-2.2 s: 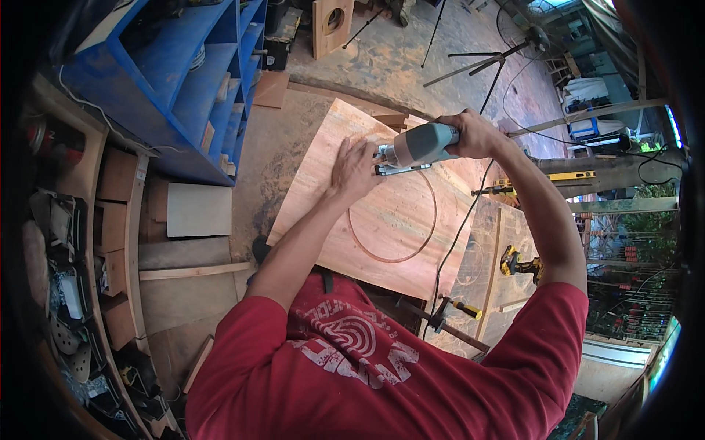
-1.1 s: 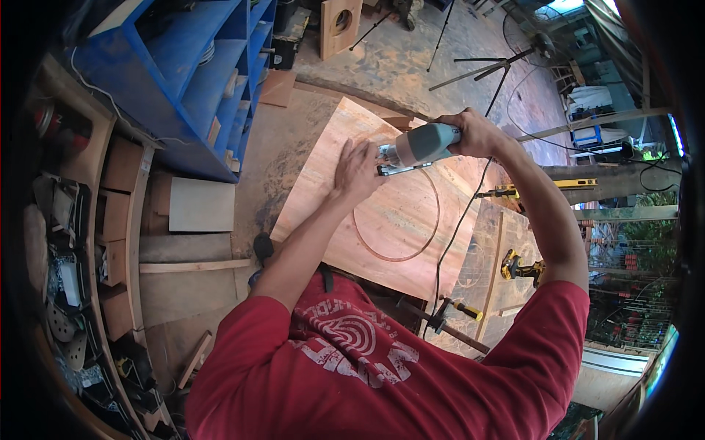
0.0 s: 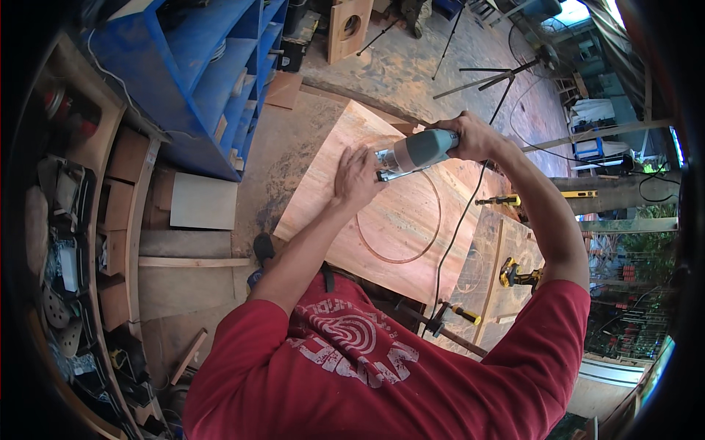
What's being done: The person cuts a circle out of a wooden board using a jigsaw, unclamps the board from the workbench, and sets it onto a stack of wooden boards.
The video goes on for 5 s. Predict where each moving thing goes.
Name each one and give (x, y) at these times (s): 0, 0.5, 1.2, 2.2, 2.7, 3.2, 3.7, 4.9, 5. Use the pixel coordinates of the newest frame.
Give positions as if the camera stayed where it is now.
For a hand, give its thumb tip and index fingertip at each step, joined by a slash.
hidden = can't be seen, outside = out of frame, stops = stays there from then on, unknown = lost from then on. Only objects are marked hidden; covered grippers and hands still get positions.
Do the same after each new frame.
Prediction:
teal jigsaw: (418, 152) (415, 152) (409, 153) (406, 155) (404, 156) (402, 155) (406, 152) (420, 144) (420, 143)
left hand: (384, 182)/(375, 154) (383, 184)/(373, 157) (381, 186)/(369, 158) (377, 188)/(364, 160) (376, 190)/(361, 158) (375, 193)/(358, 160) (372, 195)/(360, 159) (435, 148)/(428, 120) (434, 148)/(432, 122)
right hand: (447, 153)/(427, 130) (443, 151)/(423, 130) (442, 149)/(417, 129) (438, 148)/(410, 131) (436, 147)/(408, 132) (437, 145)/(410, 131) (439, 142)/(417, 113) (403, 176)/(396, 178) (401, 175)/(394, 176)

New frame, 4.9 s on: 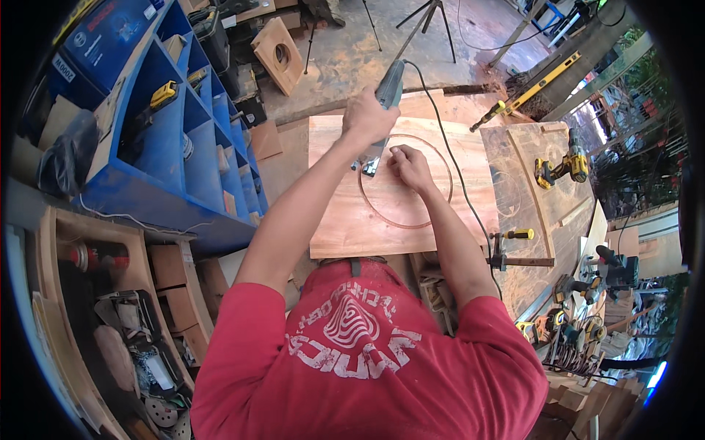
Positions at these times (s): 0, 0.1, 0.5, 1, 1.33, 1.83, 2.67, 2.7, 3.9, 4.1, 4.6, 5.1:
left hand: (393, 111)/(375, 92) (392, 111)/(379, 91) (388, 105)/(372, 86) (383, 103)/(367, 103) (373, 101)/(361, 100) (375, 97)/(365, 100) (369, 90)/(382, 100) (371, 92)/(383, 102) (368, 95)/(380, 102) stops
right hand: (393, 149)/(390, 155) (391, 149)/(387, 154) (386, 142)/(380, 150) (376, 145)/(375, 148) (374, 151)/(379, 146) (386, 161)/(386, 152) (420, 201)/(425, 195) (423, 213)/(429, 208) (328, 307)/(329, 307) (325, 312)/(325, 312) (323, 325)/(322, 325) (321, 314)/(319, 314)

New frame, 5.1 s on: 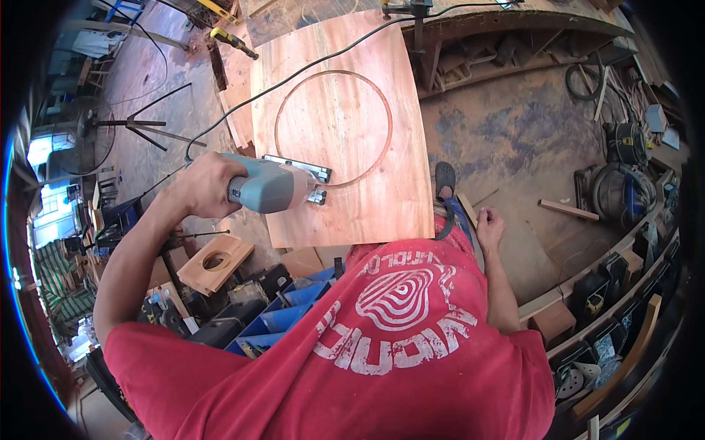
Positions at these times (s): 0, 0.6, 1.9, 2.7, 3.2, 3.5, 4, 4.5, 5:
teal jigsaw: (270, 185) (271, 186) (276, 191) (279, 195) (281, 195) (281, 195) (284, 196) (287, 197) (290, 198)
left hand: (236, 200)/(236, 188) (239, 205)/(240, 188) (242, 210)/(246, 195) (243, 214)/(249, 197) (245, 214)/(249, 196) (246, 215)/(250, 196) (249, 215)/(252, 198) (253, 218)/(255, 200) (258, 223)/(256, 207)

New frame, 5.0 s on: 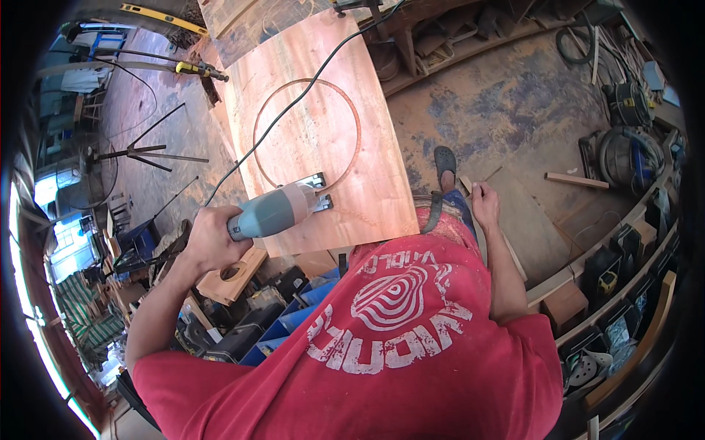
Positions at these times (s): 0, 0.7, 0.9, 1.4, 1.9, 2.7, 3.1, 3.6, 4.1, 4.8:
teal jigsaw: (272, 211) (276, 211) (276, 211) (279, 212) (281, 212) (283, 212) (284, 210) (287, 210) stops
black power cord: (325, 63) (325, 63) (325, 63) (325, 63) (325, 63) (325, 63) (352, 42) (357, 46) (388, 170) (368, 97)
left hand: (245, 239)/(243, 224) (247, 241)/(246, 223) (249, 242)/(246, 224) (250, 240)/(247, 228) (255, 244)/(251, 227) (255, 242)/(255, 227) (256, 243)/(255, 227) (261, 239)/(254, 228) (268, 244)/(259, 232) (267, 243)/(261, 234)
right hand: (475, 183)/(474, 186) (479, 182)/(477, 186) (479, 182)/(478, 187) (477, 179)/(476, 185) (476, 176)/(475, 181) (392, 67)/(370, 49) (370, 44)/(349, 26) (367, 56)/(360, 51) (394, 174)/(388, 155) (379, 118)/(384, 95)

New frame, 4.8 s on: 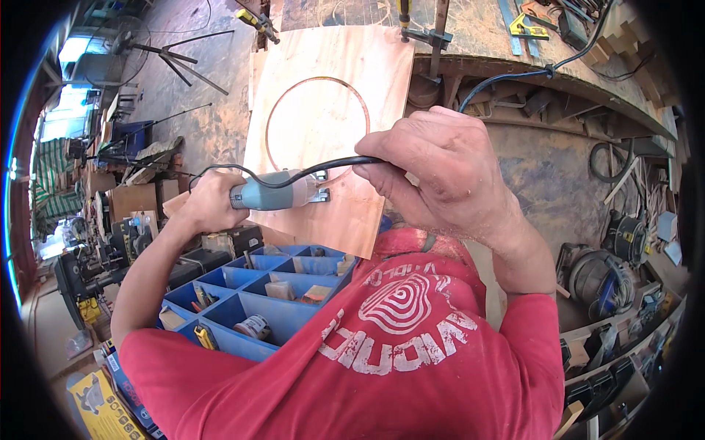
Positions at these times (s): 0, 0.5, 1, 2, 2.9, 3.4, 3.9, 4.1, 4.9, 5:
teal jigsaw: (273, 191) (276, 191) (279, 188) (282, 191) (285, 191) (286, 190) (288, 189) stops
black power cord: (363, 161) (351, 161) (334, 157) (384, 158) (396, 168) (403, 161) (401, 163) (402, 163) (410, 162) (411, 160)
left hand: (242, 207)/(241, 197) (243, 207)/(241, 198) (248, 203)/(245, 194) (254, 211)/(252, 200) (262, 212)/(254, 204) (262, 211)/(255, 202) stops
right hand: (368, 174)/(380, 160) (349, 175)/(359, 162) (344, 172)/(347, 157) (377, 171)/(382, 158) (382, 182)/(387, 167) (389, 176)/(394, 162) (386, 178)/(393, 162) (388, 179)/(394, 162) (398, 178)/(406, 166) (399, 177)/(406, 165)

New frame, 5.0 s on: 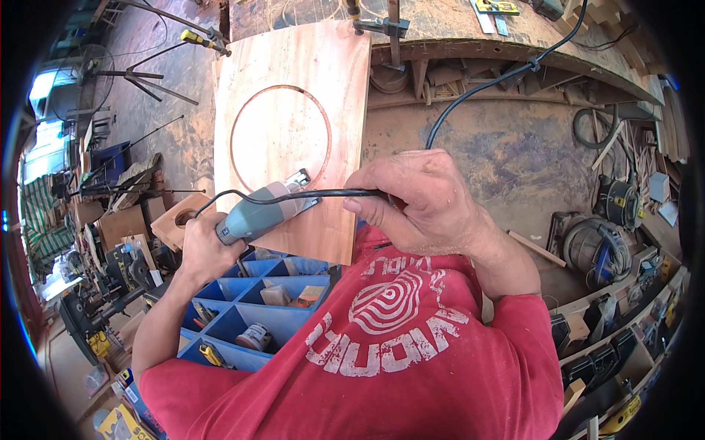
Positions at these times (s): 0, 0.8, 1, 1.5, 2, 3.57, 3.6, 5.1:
teal jigsaw: (261, 211) (262, 211) (262, 210) (264, 210) (266, 211) (271, 214) (271, 214) (275, 208)
black power cord: (360, 191) (363, 183) (364, 182) (369, 180) (372, 177) (389, 156) (389, 157) (399, 140)
left hand: (239, 239)/(233, 231) (242, 238)/(235, 231) (242, 238)/(235, 230) (243, 239)/(238, 230) (246, 240)/(240, 231) (255, 245)/(248, 238) (256, 244)/(248, 238) (261, 239)/(252, 234)
right hand: (351, 208)/(358, 194) (359, 197)/(361, 181) (361, 198)/(363, 179) (366, 195)/(365, 177) (367, 191)/(368, 173) (388, 170)/(388, 155) (388, 170)/(388, 155) (395, 153)/(396, 140)

